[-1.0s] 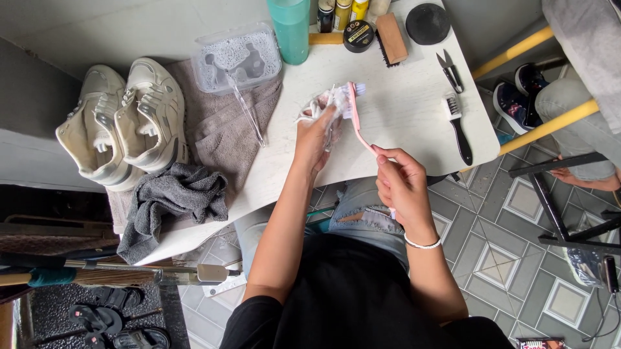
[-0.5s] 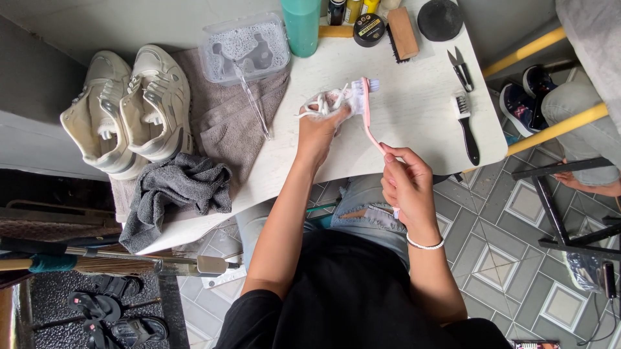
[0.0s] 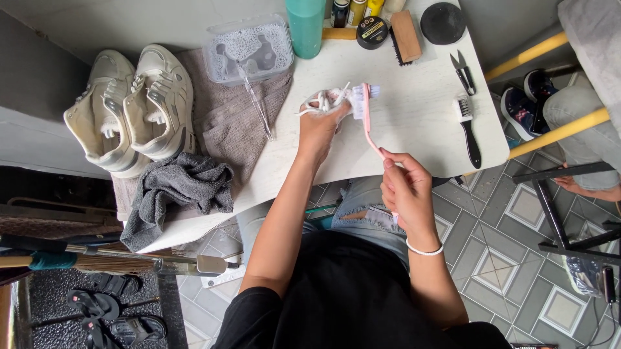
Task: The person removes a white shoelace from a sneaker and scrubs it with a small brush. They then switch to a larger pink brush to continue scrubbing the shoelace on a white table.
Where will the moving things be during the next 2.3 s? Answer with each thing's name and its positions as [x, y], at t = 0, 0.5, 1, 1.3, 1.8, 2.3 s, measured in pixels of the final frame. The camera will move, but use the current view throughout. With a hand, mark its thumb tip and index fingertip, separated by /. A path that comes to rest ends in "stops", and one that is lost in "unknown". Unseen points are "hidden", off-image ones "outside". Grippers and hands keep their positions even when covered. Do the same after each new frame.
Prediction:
white shoelace bunch: [327, 101] [324, 101] [328, 107] [332, 105] [333, 92] [340, 99]
pink long-handled brush: [370, 135] [365, 134] [371, 123] [355, 142] [362, 151] [392, 143]
left hand: [355, 100]/[337, 98] [348, 97]/[332, 99] [348, 104]/[341, 107] [331, 86]/[349, 83] [337, 93]/[341, 96] [358, 84]/[350, 111]
right hand: [388, 161]/[379, 152] [386, 160]/[378, 151] [387, 153]/[378, 144] [372, 164]/[365, 159] [377, 177]/[371, 173] [405, 170]/[402, 159]

